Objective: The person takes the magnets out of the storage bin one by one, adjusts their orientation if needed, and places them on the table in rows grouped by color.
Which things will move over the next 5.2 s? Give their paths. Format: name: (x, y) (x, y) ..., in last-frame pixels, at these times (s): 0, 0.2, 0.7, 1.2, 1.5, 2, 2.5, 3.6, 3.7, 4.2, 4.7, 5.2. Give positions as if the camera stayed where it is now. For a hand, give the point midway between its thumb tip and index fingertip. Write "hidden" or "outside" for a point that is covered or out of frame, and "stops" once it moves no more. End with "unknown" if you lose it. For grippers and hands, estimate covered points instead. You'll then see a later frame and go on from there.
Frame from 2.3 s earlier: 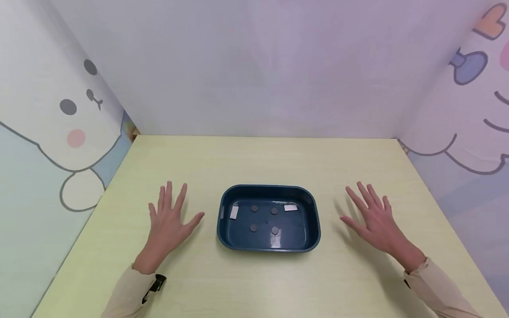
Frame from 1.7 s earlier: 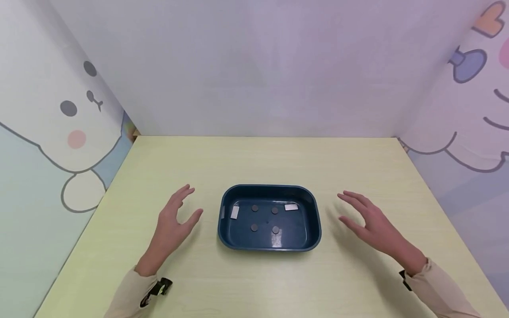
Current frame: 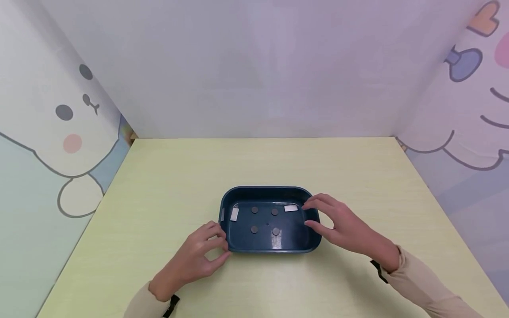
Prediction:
small round black magnet: (275, 231) (275, 231) (275, 231) (275, 231) (275, 231) (275, 231) (275, 233) (274, 229) (275, 227) (281, 224) (291, 221) (301, 216)
right hand: (307, 221) (301, 224) (287, 228) (279, 233) (279, 231) (275, 234) (272, 236) (273, 233) (274, 231) (281, 230) (292, 225) (304, 221)

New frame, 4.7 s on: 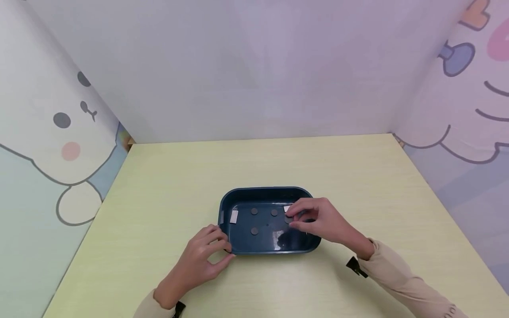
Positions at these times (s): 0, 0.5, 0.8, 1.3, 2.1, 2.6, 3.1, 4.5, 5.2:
small round black magnet: (289, 220) (299, 215) (305, 211) (314, 203) (321, 195) (324, 194) (325, 195) (325, 200) (325, 199)
right hand: (291, 224) (302, 220) (309, 216) (319, 206) (325, 198) (327, 197) (328, 198) (329, 203) (332, 198)

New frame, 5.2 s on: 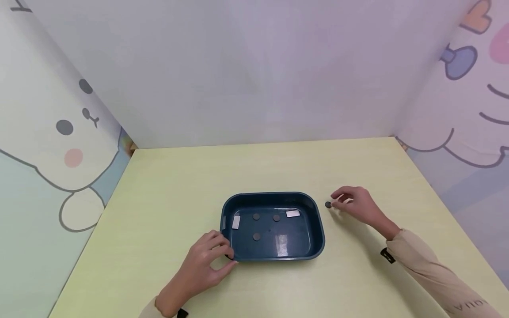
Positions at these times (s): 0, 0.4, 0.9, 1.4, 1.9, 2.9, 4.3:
right hand: (335, 203) (334, 198) (327, 199) (317, 202) (304, 205) (292, 208) (281, 219)

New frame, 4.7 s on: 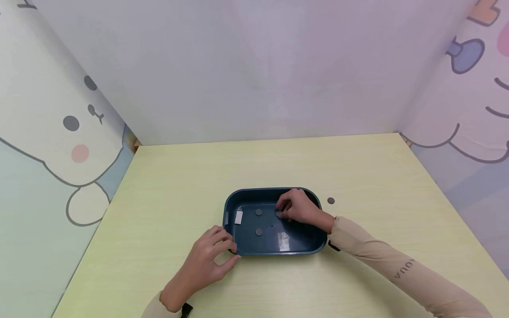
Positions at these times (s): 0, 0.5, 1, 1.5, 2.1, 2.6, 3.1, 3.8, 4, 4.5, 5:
small round black magnet: (279, 214) (278, 216) (277, 216) (276, 217) (279, 209) (283, 206) (292, 204) (307, 200) (311, 199) (319, 194) (328, 193)
right hand: (279, 216) (276, 217) (276, 219) (275, 219) (277, 213) (284, 211) (293, 210) (309, 203) (313, 202) (322, 198) (331, 197)

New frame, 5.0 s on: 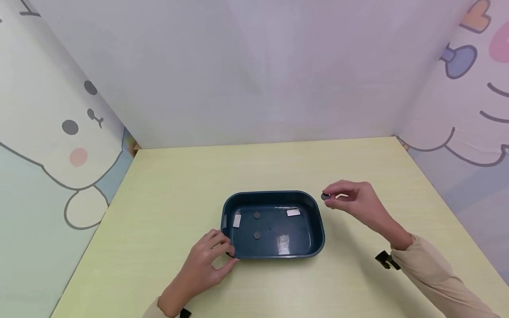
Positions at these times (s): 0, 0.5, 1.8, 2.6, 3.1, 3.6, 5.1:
small round black magnet: (325, 196) (334, 196) (346, 194) (343, 199) (341, 202) stops
right hand: (328, 200) (337, 200) (349, 197) (346, 202) (344, 205) (343, 206) (345, 199)

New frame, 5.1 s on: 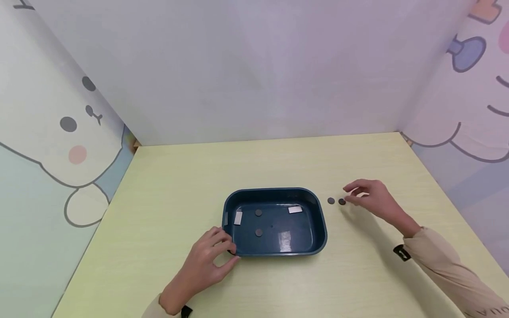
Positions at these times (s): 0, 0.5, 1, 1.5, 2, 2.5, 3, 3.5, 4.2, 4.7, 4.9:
right hand: (348, 196) (344, 194) (333, 195) (322, 202) (311, 209) (298, 213) (289, 214) (282, 222) (269, 230) (263, 232) (262, 233)

